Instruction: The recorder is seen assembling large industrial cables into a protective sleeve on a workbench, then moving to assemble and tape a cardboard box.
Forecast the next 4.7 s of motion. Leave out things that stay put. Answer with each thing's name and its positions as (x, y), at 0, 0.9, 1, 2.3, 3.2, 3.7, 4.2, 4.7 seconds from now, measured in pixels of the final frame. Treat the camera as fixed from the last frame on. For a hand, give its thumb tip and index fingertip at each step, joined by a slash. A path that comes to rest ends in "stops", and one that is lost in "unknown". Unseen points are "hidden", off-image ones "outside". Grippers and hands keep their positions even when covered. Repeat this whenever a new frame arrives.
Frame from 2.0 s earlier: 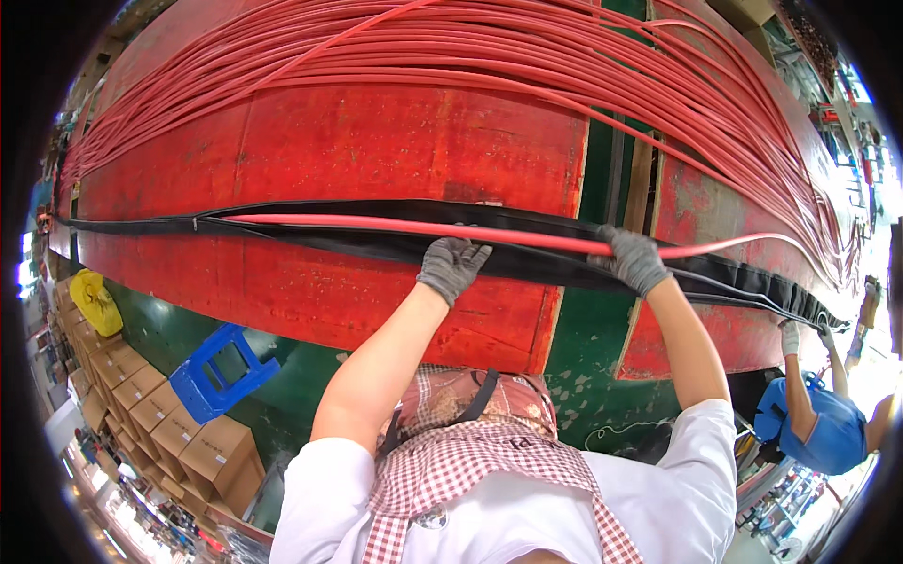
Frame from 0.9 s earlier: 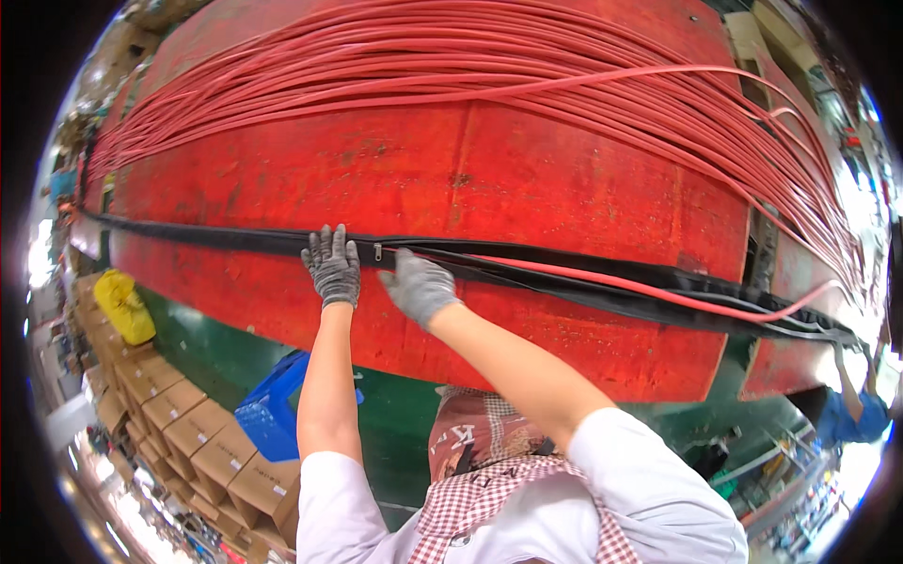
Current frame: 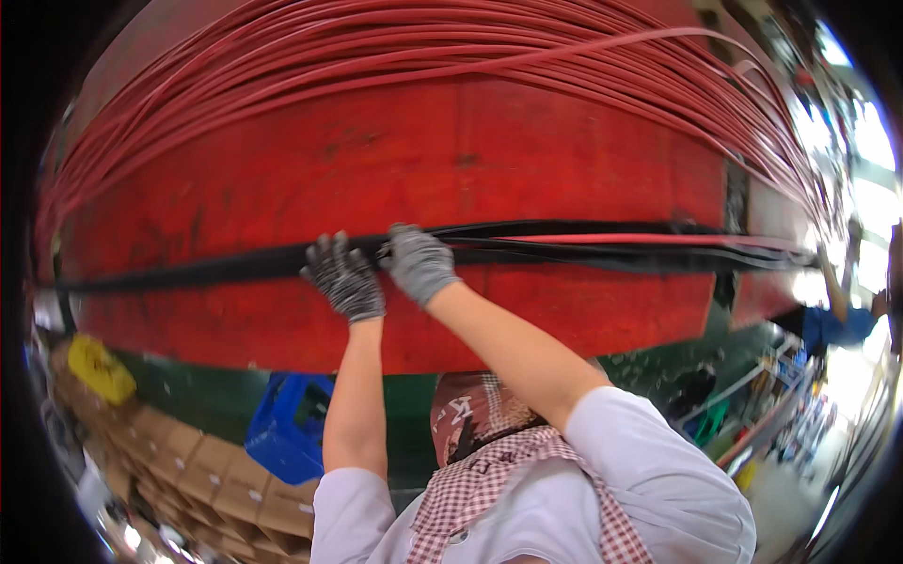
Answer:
long black zippered cable sleeve: (451, 245) (468, 243) (478, 240) (475, 237) (694, 223) (741, 234) (764, 247) (783, 251)
left hand: (356, 251)/(340, 236) (342, 256)/(331, 239) (341, 257)/(329, 237) (334, 254)/(326, 237) (602, 235)/(605, 205) (693, 244)/(697, 221) (750, 256)/(752, 241) (778, 260)/(780, 251)
right hand: (391, 253)/(397, 240) (378, 247)/(380, 240) (380, 248)/(384, 240) (403, 245)/(411, 245) (730, 247)/(728, 244) (761, 254)/(759, 254) (785, 261)/(783, 261) (798, 263)/(797, 263)

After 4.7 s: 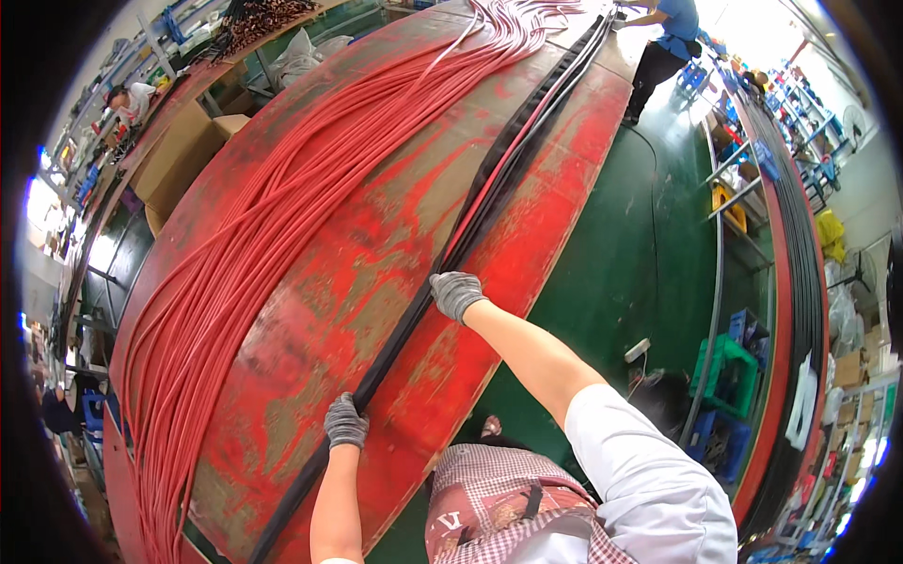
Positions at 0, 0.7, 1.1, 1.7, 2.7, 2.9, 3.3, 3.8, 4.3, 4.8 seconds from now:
long black zippered cable sleeve: (420, 303) (511, 192) (518, 152) (540, 137) (573, 129) (560, 149) (559, 123) (574, 131) (569, 110) (564, 87)
long red cable: (498, 169) (498, 169) (498, 169) (498, 169) (498, 169) (498, 169) (590, 51) (617, 13) stops
thin dark grey cable: (540, 120) (540, 120) (540, 120) (540, 120) (540, 120) (600, 55) (604, 50) (594, 47) (608, 38) (612, 28)
left hand: (362, 414)/(350, 399) (502, 213)/(488, 198) (530, 151)/(518, 139) (564, 100)/(557, 97) (585, 76)/(583, 78) (595, 84)/(590, 83) (600, 67)/(594, 70) (582, 72)/(574, 70) (588, 60)/(578, 54) (589, 64)/(579, 57)
right hand: (437, 289)/(442, 286) (546, 140)/(546, 140) (566, 97)/(565, 97) (578, 80)/(574, 80) (580, 95)/(578, 98) (581, 101)/(575, 106) (575, 96)/(568, 98) (584, 94)/(581, 96) (593, 68)/(594, 69) (599, 47)/(598, 49)

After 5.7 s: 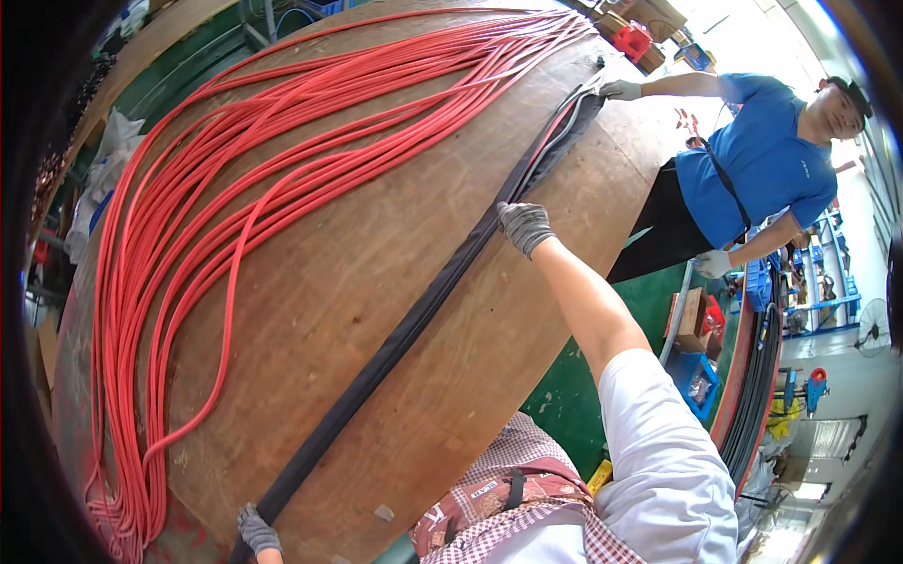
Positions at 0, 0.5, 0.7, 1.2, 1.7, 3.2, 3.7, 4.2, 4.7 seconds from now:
long black zippered cable sleeve: (395, 345) (466, 245) (497, 199) hidden hidden hidden hidden hidden hidden
left hand: (263, 527)/(247, 505) (382, 417)/(350, 379) (445, 351)/(410, 318) (504, 387)/(475, 382) (554, 427)/(534, 431) outside outside outside unknown
right hand: (505, 215)/(505, 215) (550, 140)/(551, 141) (567, 116)/(567, 118) (608, 91)/(612, 94) (580, 294)/(579, 291) outside outside unknown

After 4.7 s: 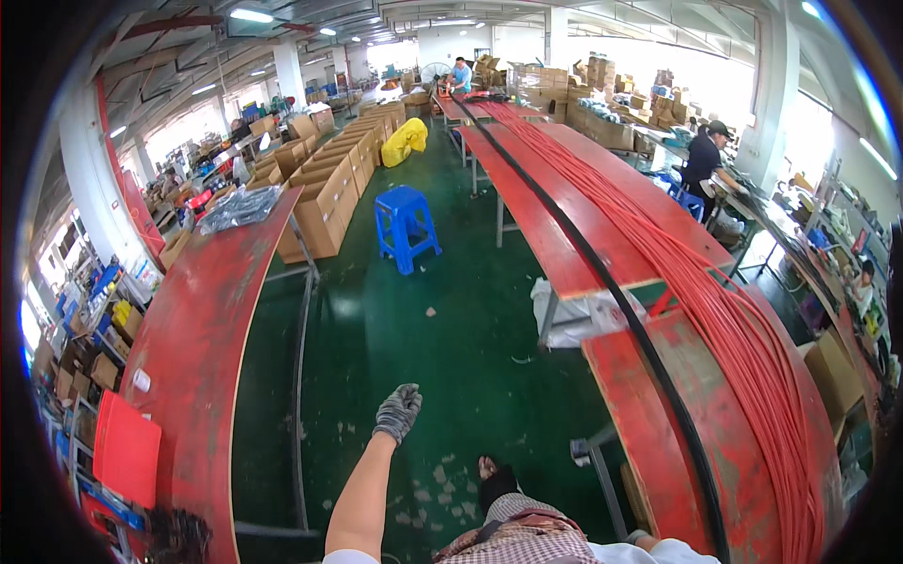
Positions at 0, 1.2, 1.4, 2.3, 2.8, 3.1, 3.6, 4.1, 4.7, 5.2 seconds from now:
left hand: (415, 402)/(413, 397) (436, 196)/(435, 199) (415, 237)/(412, 242) (433, 152)/(431, 154) (397, 191)/(395, 195) (400, 152)/(397, 154) (408, 144)/(406, 147) (407, 131)/(405, 134) (411, 126)/(409, 129) (424, 116)/(423, 119)
right hand: (613, 535)/(620, 535) (494, 230)/(500, 235) (484, 202)/(488, 205) (461, 159)/(463, 162) (444, 141)/(445, 143) (447, 133)/(450, 135) (442, 122)/(444, 124) (444, 119)/(446, 120) (449, 117)/(453, 117) (452, 118)/(453, 120)

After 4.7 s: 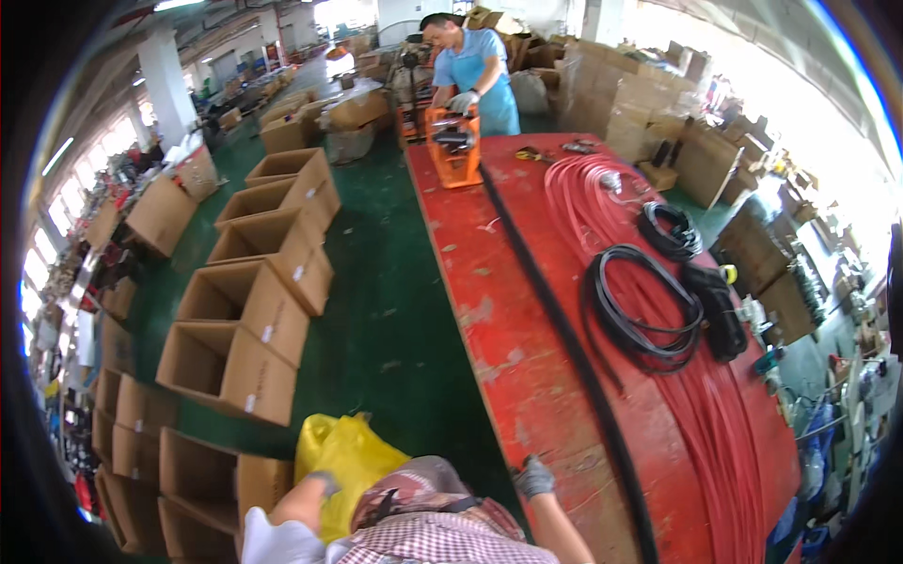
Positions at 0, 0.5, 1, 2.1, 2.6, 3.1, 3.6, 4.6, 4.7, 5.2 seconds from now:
left hand: (356, 486)/(350, 482) (389, 385)/(388, 382) (371, 305)/(373, 304) (319, 219)/(319, 224) (355, 187)/(356, 190) (338, 191)/(335, 193) (366, 170)/(366, 172) (350, 169)/(349, 173) (359, 149)/(358, 153) (343, 171)/(341, 178)
right hand: (526, 471)/(541, 467) (541, 478)/(543, 480) (458, 309)/(471, 313) (415, 206)/(422, 211) (415, 212)/(421, 217) (416, 201)/(423, 209) (394, 196)/(397, 205) (427, 168)/(432, 172) (440, 160)/(442, 163) (409, 148)/(413, 152)

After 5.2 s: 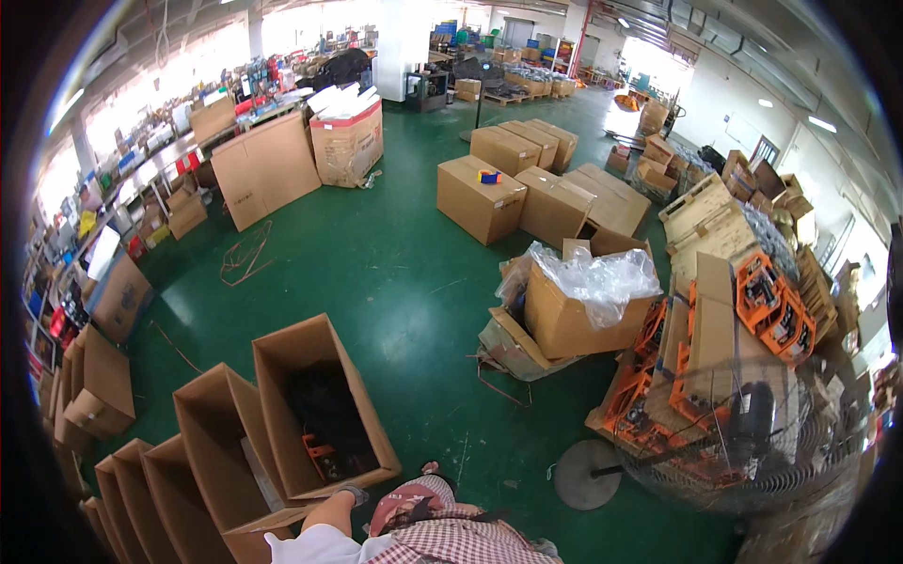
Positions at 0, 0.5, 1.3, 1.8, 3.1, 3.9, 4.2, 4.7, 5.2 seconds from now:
blue and yellow tape dispenser: (488, 176) (488, 176) (488, 176) (488, 176) (488, 176) (488, 176) (488, 176) (488, 176) (477, 195)
left hand: (372, 498)/(363, 497) (401, 440)/(401, 443) (362, 390)/(361, 397) (325, 225)/(323, 232) (392, 190)/(395, 193) (449, 181)/(452, 186) (443, 189)/(445, 190) (475, 188)/(477, 191) (477, 210)/(479, 208)
right hand: (531, 538)/(533, 540) (527, 454)/(536, 457) (457, 276)/(459, 278) (466, 241)/(465, 246) (295, 233)/(293, 234) (370, 234)/(369, 239) (375, 246)/(371, 255) (366, 233)/(362, 241) (414, 180)/(409, 185)

